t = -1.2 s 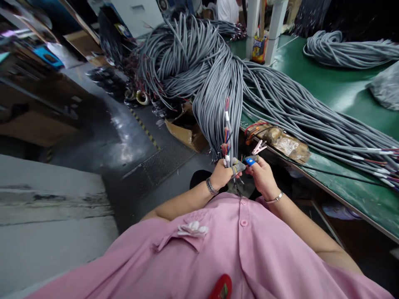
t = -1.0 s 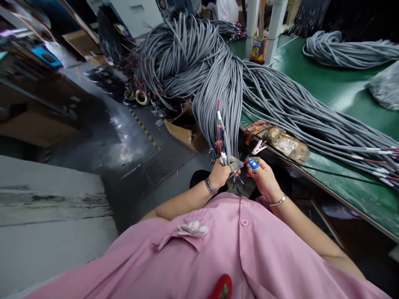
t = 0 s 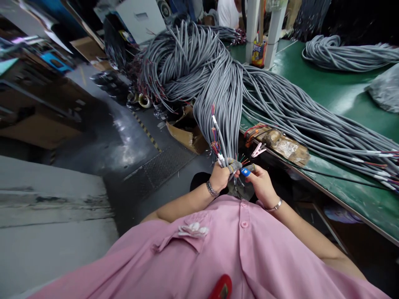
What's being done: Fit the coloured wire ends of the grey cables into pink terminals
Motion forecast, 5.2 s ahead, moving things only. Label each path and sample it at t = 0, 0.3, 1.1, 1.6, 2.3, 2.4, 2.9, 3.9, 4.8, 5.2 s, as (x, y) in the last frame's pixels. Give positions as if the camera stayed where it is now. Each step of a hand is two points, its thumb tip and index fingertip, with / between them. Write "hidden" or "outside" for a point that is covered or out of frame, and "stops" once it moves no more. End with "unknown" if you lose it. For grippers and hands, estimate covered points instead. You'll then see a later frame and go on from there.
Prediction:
bunch of grey cables with coloured wire ends: (224, 161) (226, 159) (238, 154) (238, 155) (235, 155) (236, 156) (233, 157) stops
left hand: (242, 164)/(238, 167) (243, 164)/(239, 167) (250, 164)/(247, 167) (251, 168)/(246, 170) (253, 163)/(247, 168) (254, 163)/(247, 169) (251, 167)/(246, 170) (248, 163)/(245, 167) (247, 162)/(244, 165) (248, 160)/(245, 163)
right hand: (244, 171)/(245, 174) (261, 164)/(253, 169) (268, 145)/(256, 148) (271, 147)/(257, 153) (268, 145)/(256, 150) (268, 144)/(257, 150) (267, 147)/(259, 151) (266, 148)/(258, 151) (270, 145)/(259, 150) (265, 146)/(258, 150)

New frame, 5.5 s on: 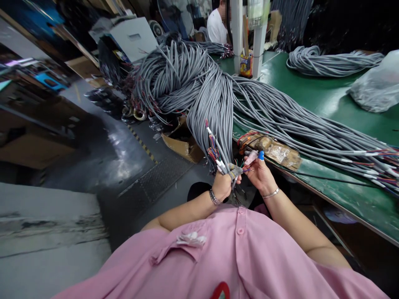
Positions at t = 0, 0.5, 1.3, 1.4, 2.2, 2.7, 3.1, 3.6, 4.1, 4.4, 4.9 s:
bunch of grey cables with coloured wire ends: (223, 167) (223, 167) (224, 169) (224, 169) (235, 176) (225, 171) (223, 174) (221, 170) (218, 170) (217, 170) (220, 172)
left hand: (241, 169)/(239, 172) (240, 168)/(238, 171) (241, 168)/(239, 173) (241, 169)/(239, 173) (246, 187)/(242, 189) (242, 176)/(240, 178) (240, 180)/(237, 181) (238, 174)/(236, 176) (235, 172)/(235, 174) (234, 171)/(233, 174) (237, 174)/(235, 176)
right hand: (260, 153)/(252, 157) (257, 155)/(250, 158) (258, 153)/(250, 157) (260, 153)/(250, 158) (242, 180)/(245, 179) (248, 177)/(247, 175) (238, 174)/(240, 176) (235, 171)/(237, 171) (239, 170)/(243, 175) (240, 170)/(243, 175) (243, 167)/(246, 172)

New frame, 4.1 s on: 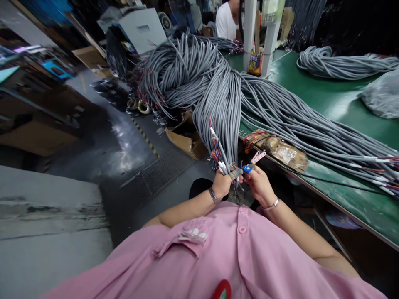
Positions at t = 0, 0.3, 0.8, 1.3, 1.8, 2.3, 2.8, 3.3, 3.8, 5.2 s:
bunch of grey cables with coloured wire ends: (224, 168) (223, 167) (226, 169) (225, 169) (225, 169) (223, 167) (228, 164) (234, 162) (230, 165) (229, 165)
left hand: (241, 170)/(240, 173) (240, 169)/(239, 172) (243, 173)/(241, 175) (242, 171)/(240, 174) (241, 170)/(239, 173) (241, 169)/(238, 172) (249, 171)/(244, 174) (253, 170)/(247, 174) (250, 170)/(245, 174) (248, 170)/(244, 173)
right hand: (246, 169)/(249, 174) (246, 169)/(249, 174) (249, 166)/(252, 171) (248, 171)/(248, 173) (247, 170)/(247, 172) (247, 172)/(250, 175) (272, 154)/(258, 160) (265, 153)/(258, 158) stops

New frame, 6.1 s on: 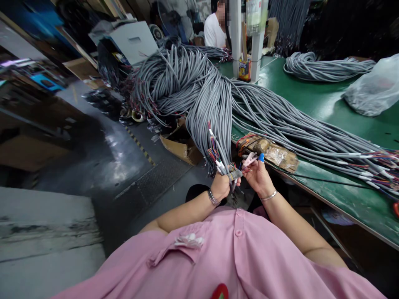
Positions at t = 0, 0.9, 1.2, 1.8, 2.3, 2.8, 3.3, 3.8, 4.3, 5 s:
right hand: (261, 155)/(249, 160) (257, 154)/(250, 160) (257, 153)/(250, 158) (257, 156)/(249, 159) (254, 156)/(250, 157) (259, 156)/(252, 160) (242, 173)/(243, 174) (249, 169)/(246, 172) unknown

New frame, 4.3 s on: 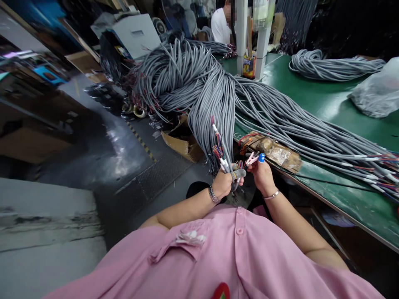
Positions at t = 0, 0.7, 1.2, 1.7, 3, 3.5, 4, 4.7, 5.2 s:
bunch of grey cables with coloured wire ends: (226, 166) (227, 168) (226, 167) (227, 168) (216, 185) (203, 192) (182, 185) (215, 176) (226, 181)
single grey cable with white sleeve: hidden hidden hidden hidden (221, 162) (237, 181) (263, 193) hidden hidden
left hand: (245, 170)/(239, 175) (245, 173)/(240, 178) (245, 170)/(240, 175) (245, 172)/(240, 177) (231, 200)/(236, 189) (218, 206)/(224, 196) (198, 181)/(206, 177) (231, 178)/(233, 181) (239, 190)/(235, 190)

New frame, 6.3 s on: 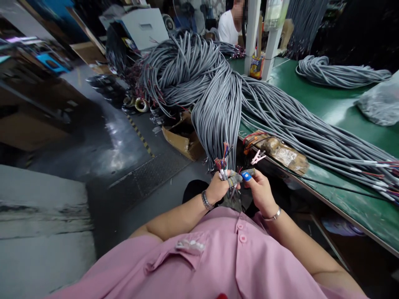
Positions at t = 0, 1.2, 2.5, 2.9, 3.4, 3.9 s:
bunch of grey cables with coloured wire ends: (224, 174) (234, 159) (234, 160) (234, 161) (229, 163) (232, 164)
left hand: (240, 177)/(240, 184) (251, 172)/(248, 176) (250, 171)/(249, 176) (251, 172)/(248, 177) (248, 174)/(247, 178) (250, 171)/(250, 176)
right hand: (244, 175)/(244, 177) (266, 151)/(256, 156) (267, 152)/(257, 159) (268, 152)/(257, 158) stops

